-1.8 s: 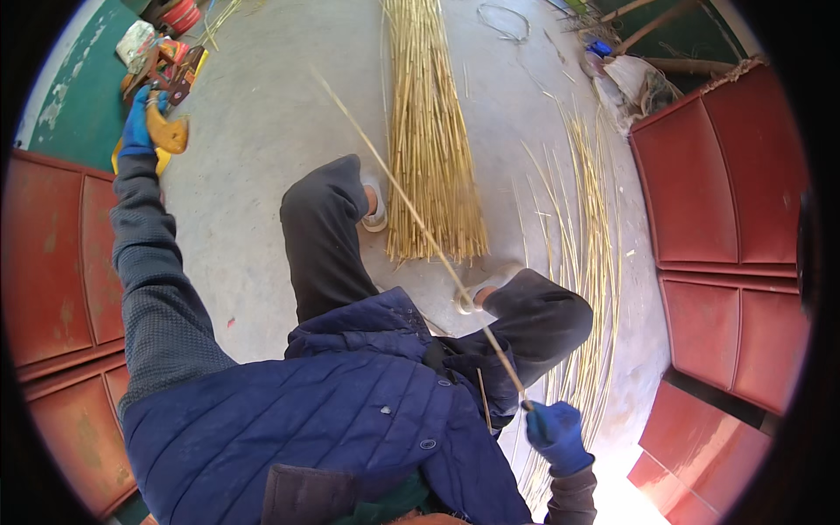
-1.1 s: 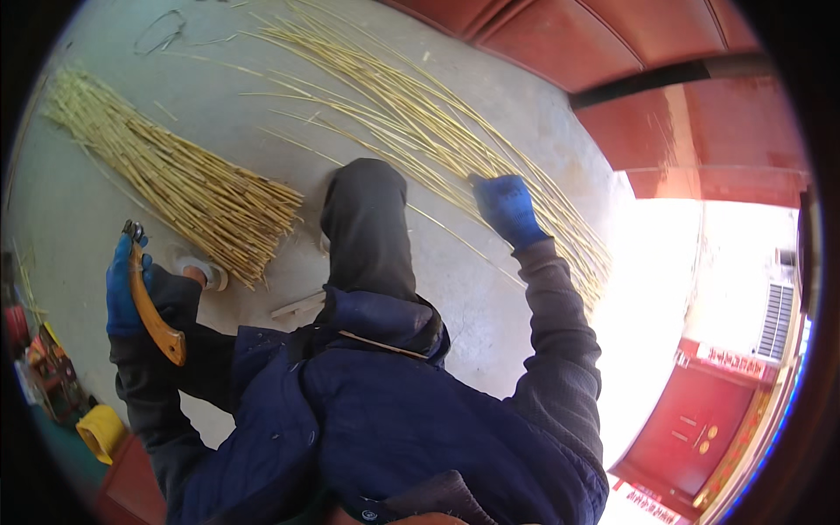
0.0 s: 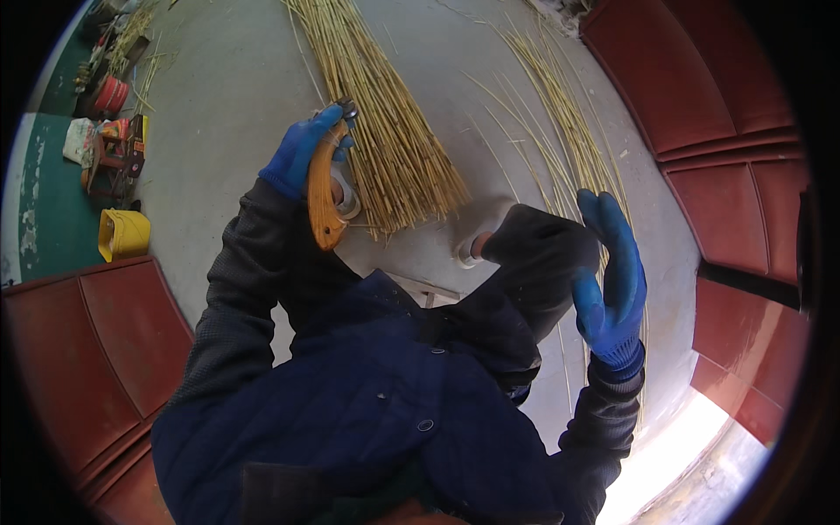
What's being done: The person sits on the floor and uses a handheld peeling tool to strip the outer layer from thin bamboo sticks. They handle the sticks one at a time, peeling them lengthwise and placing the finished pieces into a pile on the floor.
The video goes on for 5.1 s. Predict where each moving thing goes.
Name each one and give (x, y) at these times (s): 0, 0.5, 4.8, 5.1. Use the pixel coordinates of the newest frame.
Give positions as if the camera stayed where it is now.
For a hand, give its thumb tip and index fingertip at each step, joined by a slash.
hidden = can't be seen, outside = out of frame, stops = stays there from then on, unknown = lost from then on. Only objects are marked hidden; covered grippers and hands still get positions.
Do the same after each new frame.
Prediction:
peeling tool with curved wooden handle: (322, 177) (285, 159) (352, 294) (359, 291)
left hand: (334, 109)/(349, 121) (270, 93)/(295, 99) (392, 285)/(385, 256) (402, 278)/(390, 245)
right hand: (564, 279)/(586, 216) (437, 215)/(440, 209) (384, 87)/(361, 124) (374, 110)/(363, 126)

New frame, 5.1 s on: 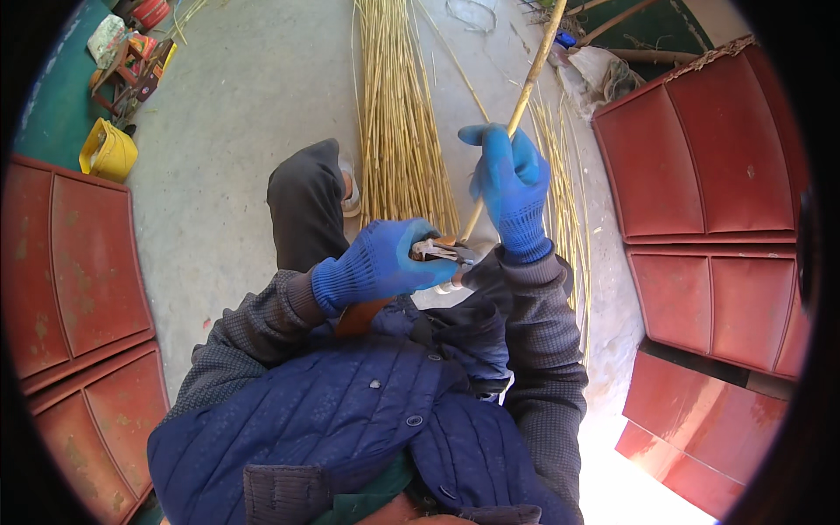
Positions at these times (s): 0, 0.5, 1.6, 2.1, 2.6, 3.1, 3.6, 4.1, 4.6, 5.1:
peeling tool with curved wooden handle: (394, 276) (394, 269) (423, 187) (359, 128) (413, 187) (308, 85) (372, 139) (418, 184) (266, 72) (320, 99)
thin bamboo stick: (532, 81) (509, 96) (467, 73) (399, 110) (448, 157) (395, 162) (427, 166) (469, 170) (400, 216) (569, 265)
left hand: (442, 272)/(432, 243) (433, 261)/(422, 229) (469, 126)/(458, 120) (366, 52)/(377, 56) (435, 105)/(444, 113) (312, 20)/(323, 26) (385, 66)/(393, 76) (444, 110)/(449, 119) (264, 21)/(274, 23) (346, 51)/(355, 59)
right hand: (489, 134)/(468, 140) (452, 156)/(452, 160) (475, 197)/(474, 174) (467, 280)/(473, 268) (477, 243)/(466, 229) (507, 377)/(507, 362) (465, 292)/(468, 278) (492, 244)/(489, 223) (527, 396)/(529, 392) (583, 351)/(582, 356)

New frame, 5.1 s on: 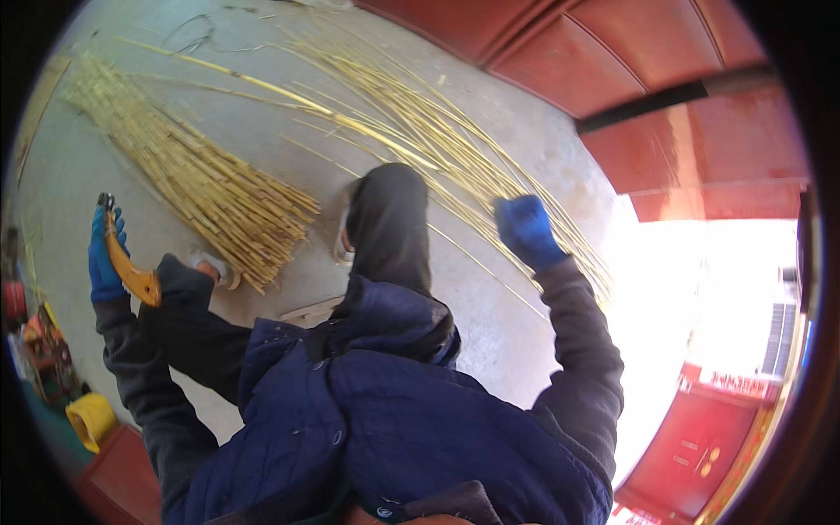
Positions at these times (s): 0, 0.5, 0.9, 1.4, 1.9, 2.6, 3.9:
peeling tool with curved wooden handle: (119, 259) (166, 250) (183, 250) (184, 229) (174, 220) (174, 249) (232, 355)
thin bamboo stick: (407, 151) (447, 180) (434, 161) hidden hidden hidden hidden
thin bamboo stick: (262, 100) (262, 100) (262, 100) (262, 100) (284, 110) (240, 95) (235, 54)
left hand: (96, 215)/(110, 205) (170, 203)/(171, 200) (193, 208)/(190, 199) (182, 189)/(191, 205) (181, 193)/(190, 221) (159, 193)/(174, 197) (244, 322)/(226, 303)
right hand: (500, 209)/(503, 215) (466, 203)/(468, 208) (447, 176)/(450, 181) (369, 127)/(372, 123) (345, 128)/(347, 127) (403, 175)/(401, 192) (147, 212)/(150, 204)

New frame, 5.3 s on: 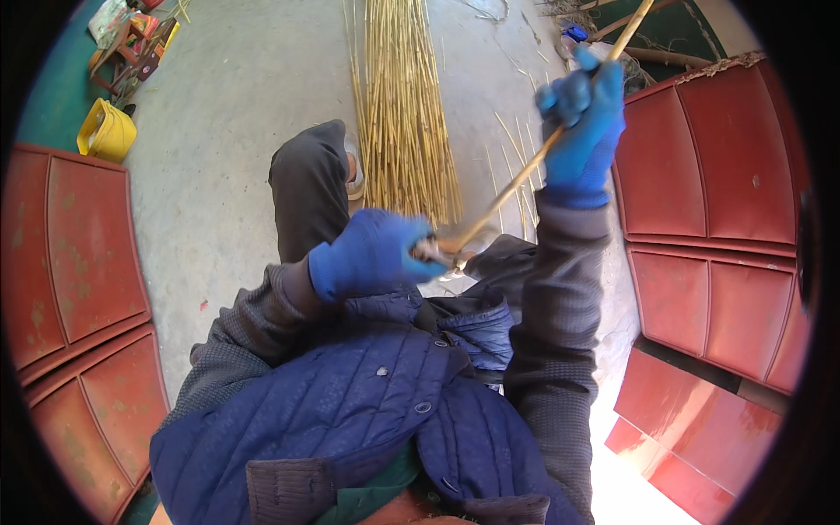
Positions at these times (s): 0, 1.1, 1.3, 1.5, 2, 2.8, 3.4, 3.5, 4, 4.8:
peeling tool with curved wooden handle: (400, 262) (480, 133) (421, 105) (350, 24) outside (394, 65) (290, 53) (329, 68) (317, 76) (371, 114)
thin bamboo stick: (571, 115) (516, 24) (462, 71) (459, 94) outside (482, 99) (438, 141) (454, 133) (458, 180) (575, 280)
left hand: (436, 271)/(427, 242) (517, 75)/(514, 71) (440, 19)/(446, 32) outside unknown
right hand: (625, 68)/(575, 53) (516, 145)/(514, 129) (490, 198)/(492, 187) (505, 294)/(515, 279) (511, 113)/(514, 99) (568, 331)/(577, 308) (564, 368)/(568, 356) (558, 351)/(565, 331) (540, 347)/(545, 341) (562, 318)/(562, 325)

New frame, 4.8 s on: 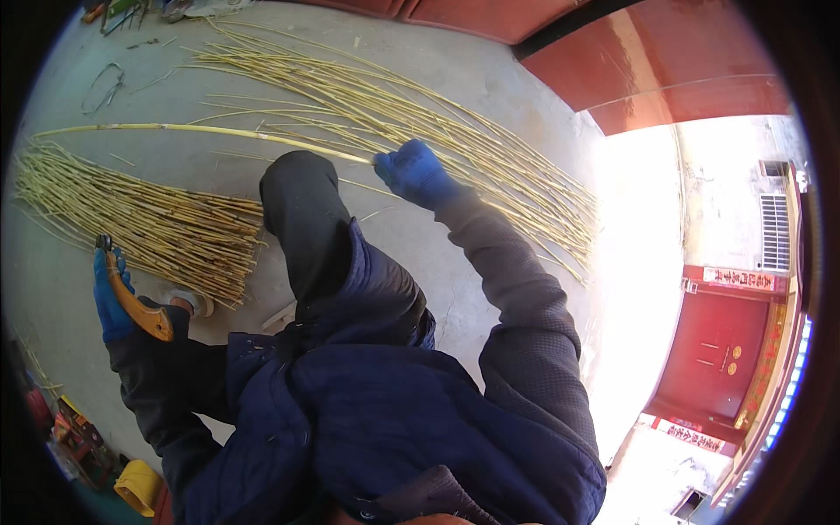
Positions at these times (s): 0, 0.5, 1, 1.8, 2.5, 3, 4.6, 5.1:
peeling tool with curved wooden handle: (126, 297) (132, 289) (131, 292) (114, 305) (134, 312) (185, 355) (181, 397) (87, 322)
thin bamboo stick: (315, 148) (325, 137) (256, 83) hidden hidden hidden hidden hidden
thin bamboo stick: hidden hidden hidden (174, 190) (106, 170) (94, 215) (60, 278) (25, 242)
left hand: (100, 258)/(109, 247) (118, 247)/(123, 239) (106, 245)/(125, 244) (103, 276)/(132, 287) (96, 268)/(115, 261) (168, 310)/(177, 297) (165, 364)/(160, 348) (51, 271)/(56, 262)
right hand: (377, 165)/(386, 167) (355, 147)/(362, 150) (264, 98)/(267, 86) (233, 216)/(239, 208) (183, 190)/(193, 195) (121, 232)/(133, 239) unknown

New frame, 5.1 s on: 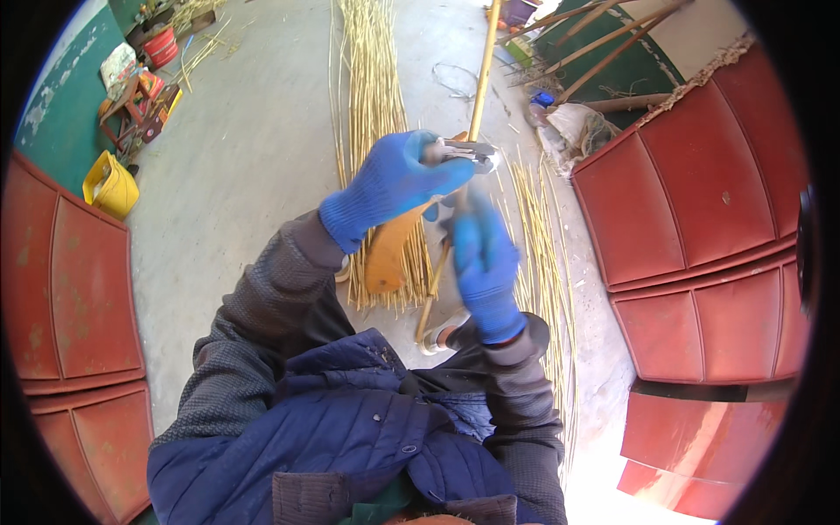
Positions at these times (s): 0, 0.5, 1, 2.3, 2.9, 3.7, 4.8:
peeling tool with curved wooden handle: (407, 213) (337, 109) (437, 226) (426, 254) (255, 131) (340, 183) (397, 221)
thin bamboo stick: (475, 125) (453, 196) (480, 202) (462, 232) (390, 252) (549, 338) (542, 256)
left hand: (462, 171)/(453, 165) (341, 43)/(347, 44) (455, 157)/(456, 159) (439, 186)/(439, 194) (250, 78)/(259, 80) (361, 151)/(369, 144) (428, 182)/(425, 197)
right hand: (464, 210)/(473, 181) (550, 398)/(554, 392) (496, 267)/(507, 269) (477, 284)/(479, 269) (549, 435)/(550, 431) (555, 398)/(554, 403) (539, 275)/(547, 273)

